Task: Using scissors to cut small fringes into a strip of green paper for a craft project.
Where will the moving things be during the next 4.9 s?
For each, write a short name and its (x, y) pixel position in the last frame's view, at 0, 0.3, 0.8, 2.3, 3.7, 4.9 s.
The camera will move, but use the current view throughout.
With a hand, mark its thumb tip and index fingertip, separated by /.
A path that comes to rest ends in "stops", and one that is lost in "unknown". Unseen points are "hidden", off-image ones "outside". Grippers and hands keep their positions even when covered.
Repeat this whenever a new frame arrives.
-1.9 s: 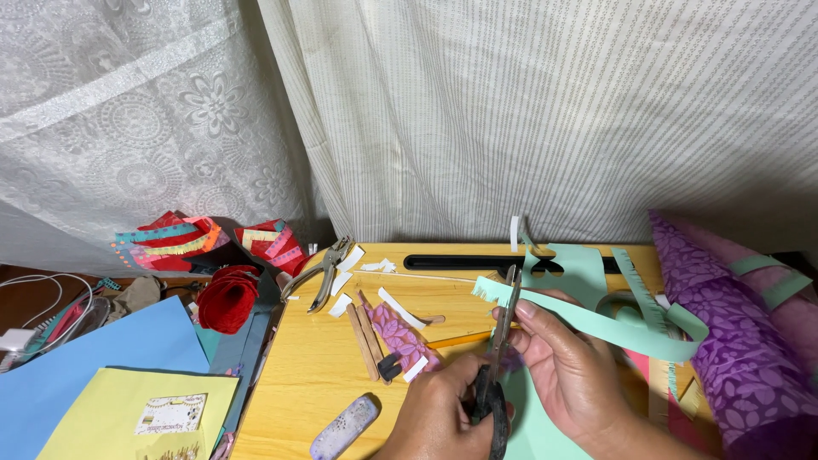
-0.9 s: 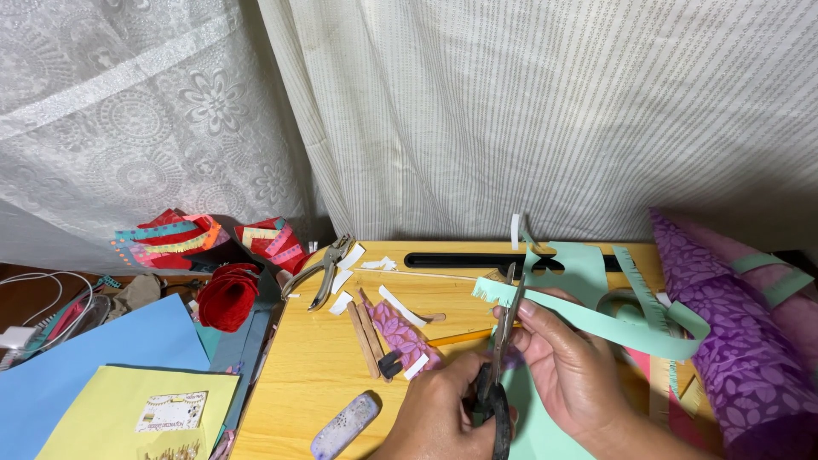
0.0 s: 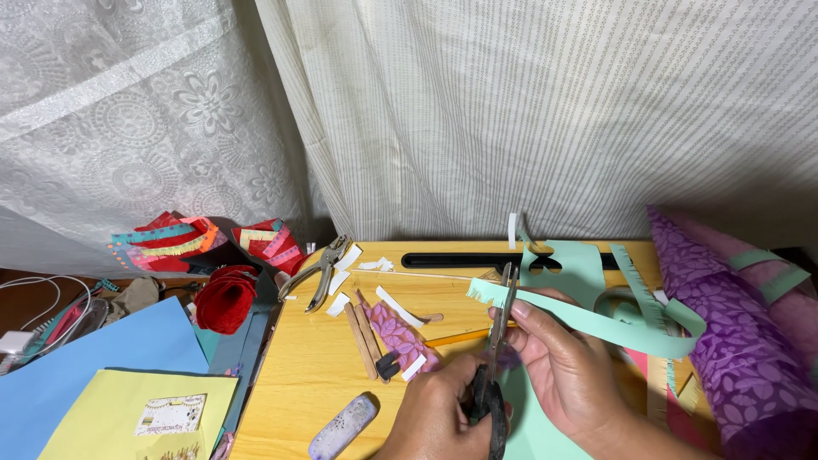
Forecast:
left hand: (500, 405)/(499, 395) (499, 407)/(503, 372) (500, 404)/(503, 384) stops

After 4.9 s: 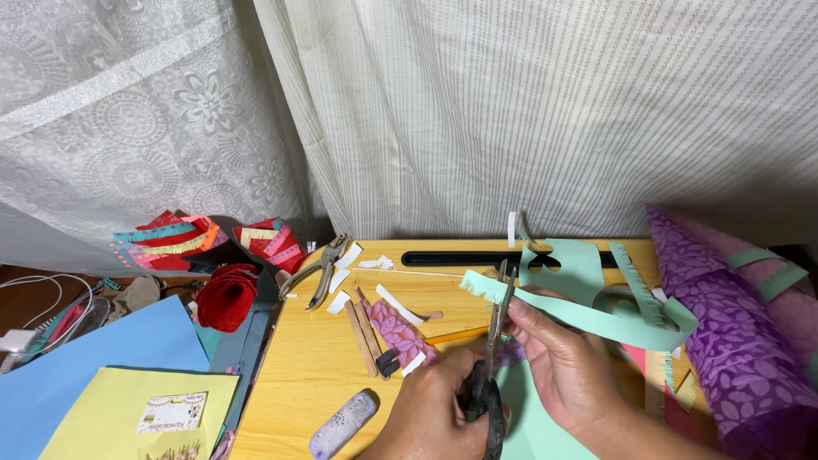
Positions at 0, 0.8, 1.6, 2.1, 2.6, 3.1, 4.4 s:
right hand: (513, 304)/(510, 284) (510, 303)/(505, 287) (510, 305)/(509, 289) (513, 304)/(503, 284) (511, 304)/(501, 289) (512, 304)/(506, 292) (510, 307)/(509, 300)

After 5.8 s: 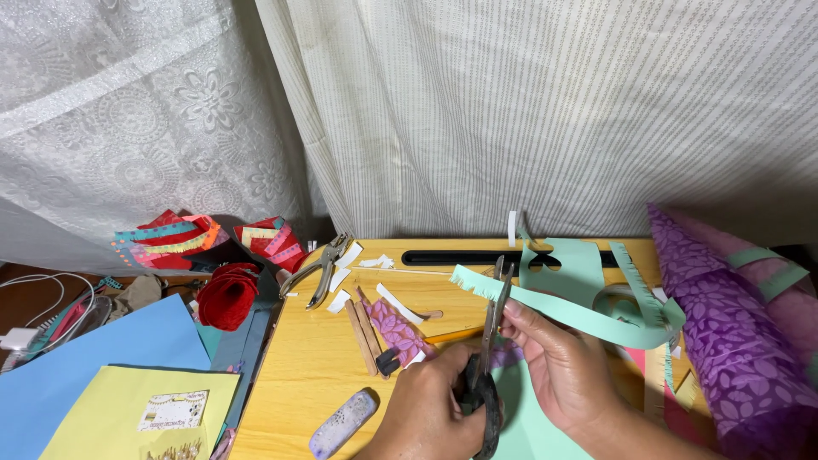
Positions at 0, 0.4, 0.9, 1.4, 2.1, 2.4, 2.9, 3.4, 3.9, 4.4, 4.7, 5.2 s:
black-handled scissors: (486, 348) (485, 348) (487, 349) (487, 348) (487, 345) (486, 347) (485, 346) (487, 348) (485, 349) (449, 334) (379, 293) (386, 284)
long mint-green paper strip: (588, 319) (588, 318) (587, 319) (587, 319) (589, 315) (587, 318) (588, 319) (586, 320) (586, 319) (601, 313) (574, 316) (572, 317)
left hand: (492, 397)/(498, 359) (491, 395)/(497, 366) (490, 406)/(494, 371) (490, 398)/(498, 359) (492, 394)/(490, 366) (490, 397)/(492, 363) (485, 396)/(487, 367) (493, 403)/(497, 378) (493, 398)/(497, 370) (483, 370)/(480, 337) (435, 311)/(411, 287) (435, 311)/(420, 294)
right hand: (509, 305)/(507, 301) (508, 307)/(508, 305) (506, 308)/(508, 308) (510, 305)/(508, 301) (511, 305)/(509, 298) (510, 305)/(508, 303) (512, 305)/(510, 302) (508, 307)/(506, 308) (507, 309)/(509, 298) (532, 293)/(519, 293) (490, 324)/(477, 325) (492, 324)/(488, 327)

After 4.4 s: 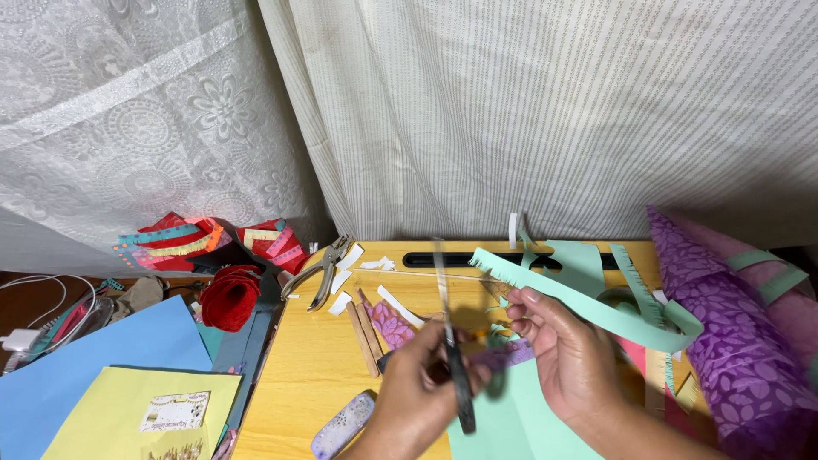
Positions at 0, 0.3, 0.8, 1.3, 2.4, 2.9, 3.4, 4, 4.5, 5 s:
black-handled scissors: (450, 335) (381, 294) (387, 285) (493, 353) (489, 345) stops
long mint-green paper strip: (601, 314) (574, 318) (572, 318) (605, 292) (577, 312) stops
left hand: (484, 371)/(481, 338) (436, 312)/(412, 288) (436, 312)/(421, 295) (498, 409)/(502, 357) (507, 405)/(500, 357) (504, 402)/(497, 362) (502, 409)/(495, 365) (494, 401)/(488, 374) stops
right hand: (533, 295)/(519, 295) (491, 325)/(478, 326) (492, 325)/(488, 328) (548, 274)/(537, 281) (518, 303)/(505, 294) (518, 303)/(512, 308) (518, 303)/(511, 303) (518, 302)/(510, 304) (518, 303)/(510, 308) (519, 304)/(511, 315)

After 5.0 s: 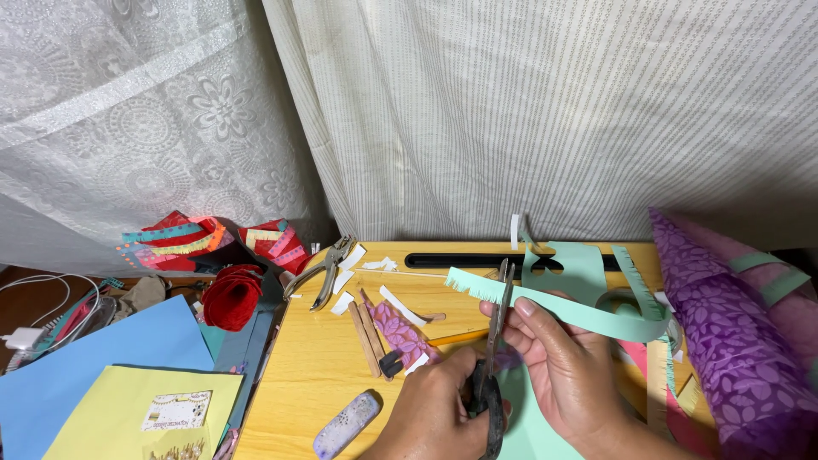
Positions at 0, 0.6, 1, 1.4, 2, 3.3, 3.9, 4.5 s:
right hand: (523, 306)/(515, 317) (522, 306)/(512, 311) (522, 305)/(516, 302) (522, 306)/(510, 312) (521, 306)/(515, 308) (520, 311)/(516, 300) stops

